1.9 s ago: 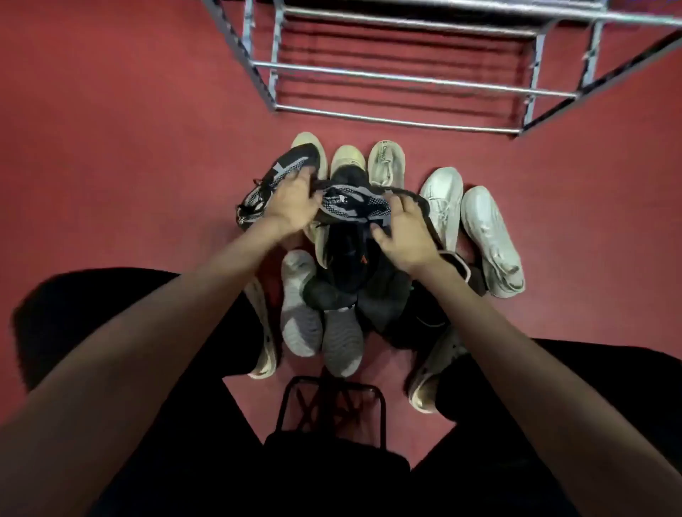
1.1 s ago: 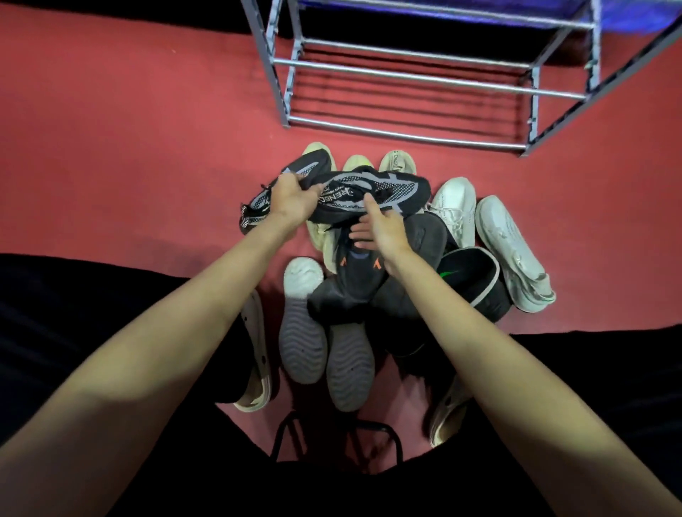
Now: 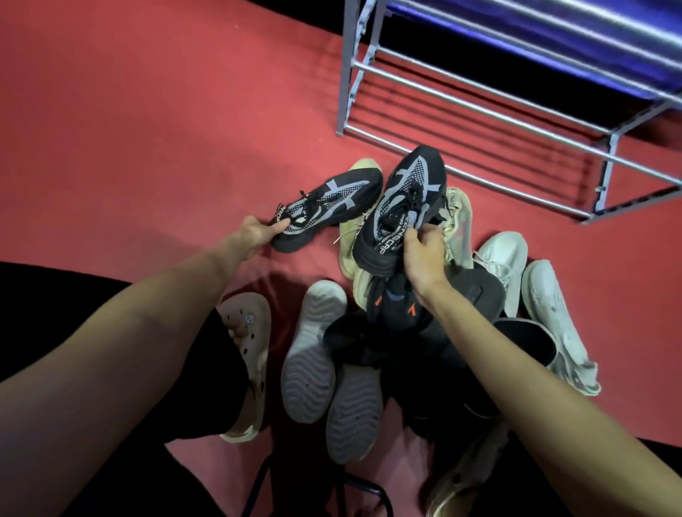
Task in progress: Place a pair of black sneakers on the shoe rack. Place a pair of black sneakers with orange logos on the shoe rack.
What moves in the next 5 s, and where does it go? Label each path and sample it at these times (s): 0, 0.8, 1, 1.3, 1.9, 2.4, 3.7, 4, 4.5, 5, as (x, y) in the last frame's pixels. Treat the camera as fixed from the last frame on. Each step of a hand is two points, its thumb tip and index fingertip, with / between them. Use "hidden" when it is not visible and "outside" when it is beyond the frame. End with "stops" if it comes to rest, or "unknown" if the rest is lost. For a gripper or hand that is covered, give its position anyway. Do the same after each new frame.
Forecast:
black sneaker with gray pattern: (325, 208) (353, 196) (413, 206) (483, 240) (547, 194) (552, 167) (551, 159) stops
black sneaker with gray pattern: (401, 210) (468, 252) (541, 292) (612, 346) (601, 237) (596, 182) (596, 174) stops
black sneaker with orange logos: (460, 314) (460, 314) (460, 314) (460, 314) (460, 314) (460, 314) (460, 314) (460, 314) (445, 325) (490, 353)
left hand: (290, 221)/(280, 230) (338, 204)/(324, 200) (396, 216)/(387, 217) (462, 252)/(462, 246) (529, 216)/(522, 222) (531, 208)/(532, 205) (516, 214)/(521, 216) (513, 235)/(520, 243) (439, 291)/(444, 291) (494, 301)/(469, 332)
right hand: (408, 228)/(410, 230) (488, 266)/(468, 263) (574, 295)/(549, 309) (621, 348)/(627, 336) (606, 254)/(605, 251) (610, 203)/(605, 198) (574, 230)/(587, 218) (554, 249)/(555, 235) (476, 301)/(493, 285) (520, 421)/(535, 350)

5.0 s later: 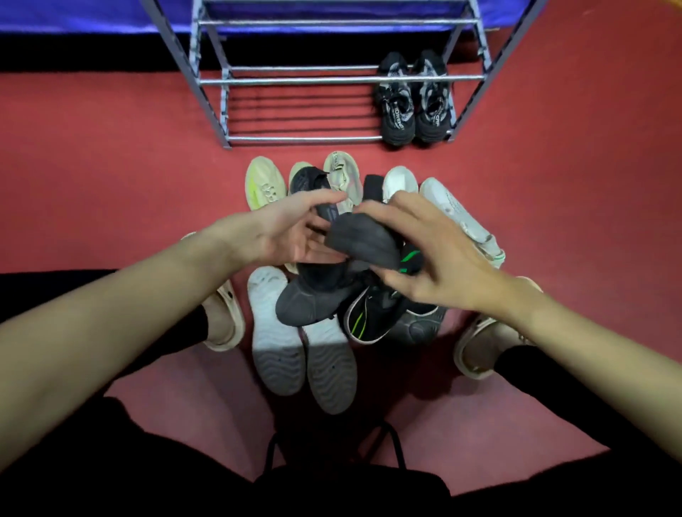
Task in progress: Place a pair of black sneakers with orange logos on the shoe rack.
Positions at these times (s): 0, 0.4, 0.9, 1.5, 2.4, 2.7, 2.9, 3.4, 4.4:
black sneaker with orange logos: (363, 238) (337, 218) (368, 218) (394, 207) (406, 220) (426, 204) (426, 189) (335, 149) (284, 87)
black sneaker with orange logos: (313, 219) (313, 219) (313, 219) (316, 231) (308, 235) (317, 184) (306, 221) (258, 141) (240, 83)
left hand: (346, 198)/(347, 232) (335, 242)/(339, 230) (349, 235)/(362, 223) (329, 163)/(313, 165) (299, 196)/(288, 188) (278, 179)/(285, 179) (278, 222)/(284, 224) (253, 176)/(254, 172) (255, 130)/(256, 132)
right hand: (380, 263)/(359, 206) (404, 296)/(356, 274) (374, 227)/(368, 233) (393, 229)/(389, 225) (405, 234)/(401, 230) (435, 199)/(445, 199) (436, 188)/(450, 187) (358, 167)/(360, 163) (304, 122)/(299, 110)

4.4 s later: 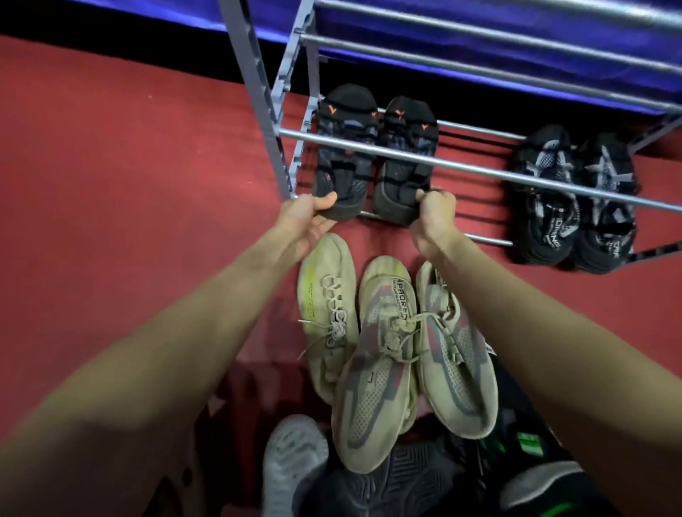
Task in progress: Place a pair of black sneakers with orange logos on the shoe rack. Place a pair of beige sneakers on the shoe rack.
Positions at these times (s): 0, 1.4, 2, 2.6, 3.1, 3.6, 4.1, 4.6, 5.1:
black sneaker with orange logos: (405, 160) (456, 205) stops
black sneaker with orange logos: (345, 151) (363, 190) stops
beige sneaker with pink and gray pattern: (376, 373) (382, 361) (364, 341) (430, 415) (477, 343) (418, 322) (374, 320) (338, 311) (323, 339)
beige sneaker with pink and gray pattern: (455, 350) (460, 345) (484, 381) (534, 417) (534, 417) (477, 376) (466, 353) (579, 424) (428, 403)
left hand: (339, 205)/(337, 201) (373, 421)/(350, 399) (317, 361)/(314, 333) (429, 321)/(416, 331) (490, 457)/(451, 420) (407, 416)/(390, 398) (369, 411)/(347, 383) (336, 398)/(322, 376) (312, 418)/(295, 400)
right hand: (409, 202)/(409, 188) (466, 414)/(457, 374) (505, 431)/(493, 379) outside/(483, 505) (516, 408)/(485, 413) (484, 365)/(492, 347) (465, 396)/(478, 393) (658, 350)/(632, 365) (416, 334)/(431, 308)

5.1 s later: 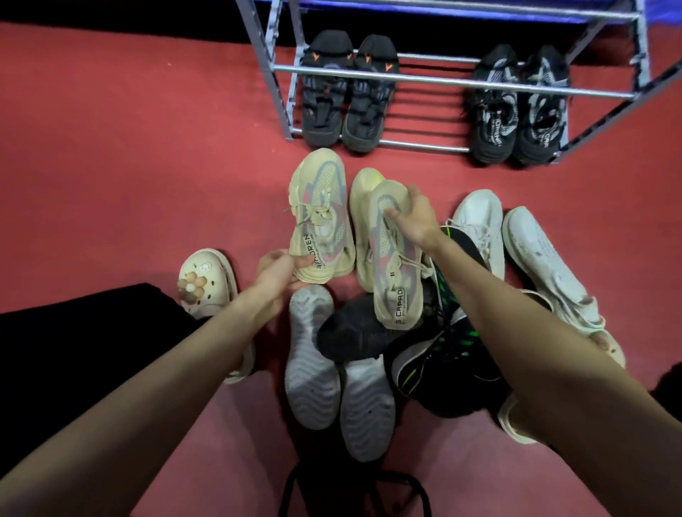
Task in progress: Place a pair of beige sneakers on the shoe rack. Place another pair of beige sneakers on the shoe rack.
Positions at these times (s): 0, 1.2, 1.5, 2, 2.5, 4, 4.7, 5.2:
beige sneaker with pink and gray pattern: (319, 215) (355, 153) (344, 83) (322, 11) (318, 5) (317, 20) stops
beige sneaker with pink and gray pattern: (395, 254) (464, 168) (465, 88) outside outside (374, 27) stops
beige sneaker with lime stripe: (342, 250) (342, 250) (342, 250) (342, 250) (342, 250) (326, 209) (330, 214) (512, 208)
beige sneaker with lime stripe: (368, 219) (368, 219) (368, 219) (368, 219) (368, 219) (371, 225) (379, 229) (597, 193)
left hand: (314, 260)/(303, 254) (333, 205)/(331, 209) (334, 121)/(329, 133) (312, 44)/(300, 61) (304, 28)/(291, 53) (341, 256)/(323, 258) (334, 249)/(322, 246) (429, 238)/(416, 225)
right hand: (384, 209)/(398, 195) (444, 239)/(502, 196) (435, 156)/(500, 129) (377, 48)/(446, 22) (341, 53)/(411, 13) (375, 271)/(391, 268) (388, 241)/(389, 251) (604, 206)/(577, 225)

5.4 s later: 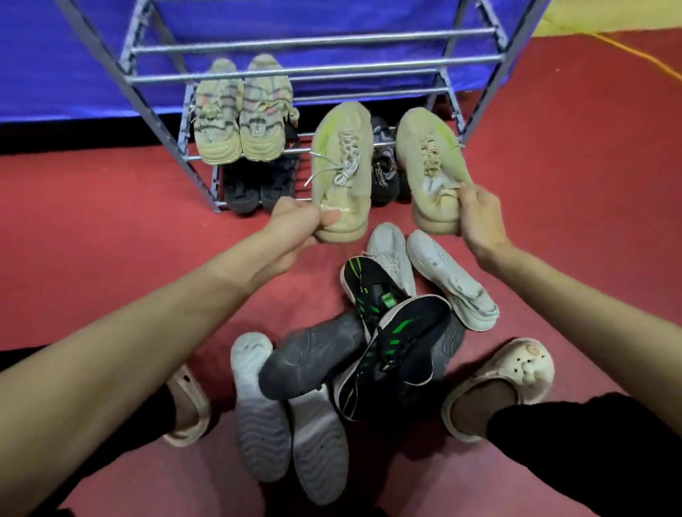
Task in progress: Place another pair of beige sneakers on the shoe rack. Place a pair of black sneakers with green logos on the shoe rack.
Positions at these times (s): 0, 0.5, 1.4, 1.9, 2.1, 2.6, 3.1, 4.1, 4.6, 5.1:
beige sneaker with lime stripe: (342, 172) (373, 103) (387, 95) (384, 116) stops
beige sneaker with lime stripe: (434, 171) (438, 106) (428, 96) (432, 105) stops
black sneaker with green logos: (392, 352) (392, 352) (392, 352) (392, 352) (389, 352) (388, 341) (367, 316) (280, 271) (273, 286) (286, 299)
black sneaker with green logos: (376, 295) (376, 295) (376, 295) (376, 295) (376, 295) (376, 295) (376, 295) (385, 314) (363, 308) (360, 301)
left hand: (338, 217)/(338, 212) (378, 136)/(366, 134) (387, 111)/(381, 126) (355, 261)/(366, 259) (347, 300)/(360, 297) (362, 338)/(345, 321) (332, 328)/(319, 348) (258, 278)/(253, 292) (253, 287)/(245, 303) (269, 300)/(262, 314)
right hand: (464, 183)/(444, 199) (458, 109)/(443, 123) (442, 115)/(445, 119) (401, 262)/(409, 253) (406, 307)/(423, 289) (412, 286)/(415, 286) (422, 246)/(415, 261) (357, 312)/(374, 271) (379, 336)/(363, 341) (339, 350)/(387, 313)

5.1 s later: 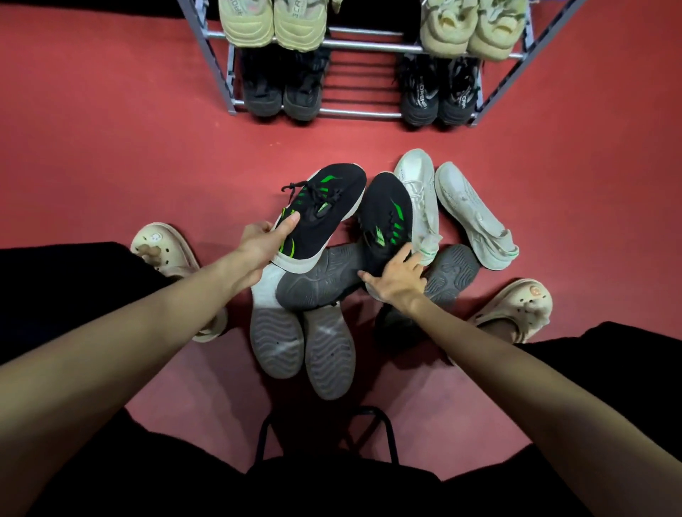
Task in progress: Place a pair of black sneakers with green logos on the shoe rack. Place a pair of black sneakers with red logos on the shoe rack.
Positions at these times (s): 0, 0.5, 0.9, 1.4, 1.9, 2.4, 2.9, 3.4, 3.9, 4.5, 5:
black sneaker with green logos: (318, 215) (319, 209) (311, 161) outside outside outside outside outside hidden hidden hidden
black sneaker with green logos: (386, 229) (394, 224) (433, 187) outside outside outside outside outside hidden hidden hidden
black sneaker with dark gray sole: (323, 277) (323, 277) (323, 277) (323, 277) (323, 277) (323, 277) (323, 277) (323, 277) (323, 277) (352, 262) (334, 231)
left hand: (299, 215)/(288, 229) (301, 208)/(291, 228) (282, 159)/(279, 185) outside/(213, 21) outside outside outside outside (316, 226)/(311, 211) (336, 303)/(328, 251) (331, 213)/(329, 204)
right hand: (358, 275)/(409, 245) (373, 243)/(403, 244) (451, 187)/(454, 200) (494, 41)/(484, 40) outside outside outside outside (396, 225)/(409, 213) (386, 279)/(367, 243) (367, 254)/(362, 232)

